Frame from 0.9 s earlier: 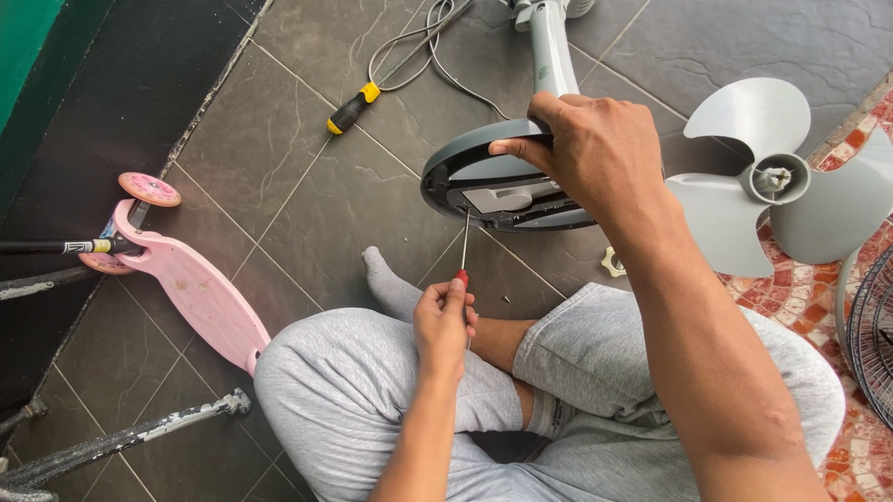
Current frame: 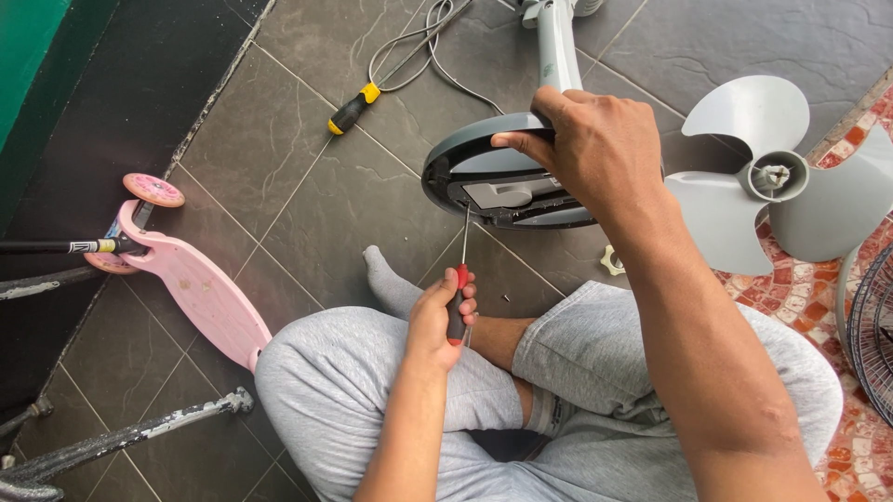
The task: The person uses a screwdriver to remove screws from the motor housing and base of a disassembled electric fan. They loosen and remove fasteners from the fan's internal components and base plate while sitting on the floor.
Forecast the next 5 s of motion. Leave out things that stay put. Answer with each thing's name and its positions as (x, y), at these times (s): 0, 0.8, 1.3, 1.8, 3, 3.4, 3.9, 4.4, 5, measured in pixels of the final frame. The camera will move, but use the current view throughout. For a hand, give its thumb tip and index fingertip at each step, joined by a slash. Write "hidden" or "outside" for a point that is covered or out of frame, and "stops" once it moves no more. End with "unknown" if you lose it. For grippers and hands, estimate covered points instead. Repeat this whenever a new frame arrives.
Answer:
left hand: (449, 267)/(470, 274) (470, 272)/(471, 272) (469, 263)/(477, 262) (458, 262)/(473, 262) (456, 251)/(474, 247) (441, 177)/(405, 144) (458, 139)/(455, 150) (458, 138)/(453, 153) (467, 140)/(460, 158)
right hand: (494, 143)/(554, 127) (493, 142)/(552, 123) (491, 141)/(549, 123) (491, 148)/(549, 127) (476, 289)/(467, 300) (471, 287)/(461, 287) (494, 284)/(494, 276) (502, 266)/(484, 270) (489, 266)/(493, 276)

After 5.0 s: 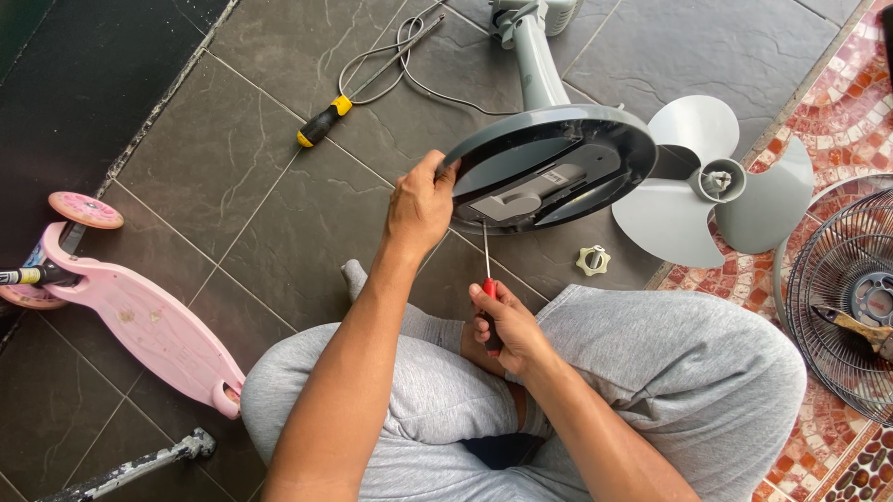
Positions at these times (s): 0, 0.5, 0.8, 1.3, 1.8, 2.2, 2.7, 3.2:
left hand: (455, 160)/(445, 177) (457, 158)/(444, 176) (454, 159)/(445, 177) (457, 159)/(446, 177) (457, 158)/(446, 177) (459, 220)/(434, 210) (501, 237)/(499, 246) (495, 235)/(498, 241)
right hand: (473, 282)/(476, 291) (486, 288)/(475, 281) (499, 271)/(495, 283) (495, 281)/(489, 266) (506, 283)/(508, 254) (500, 285)/(509, 256) (497, 282)/(503, 255) (491, 295)/(477, 297)

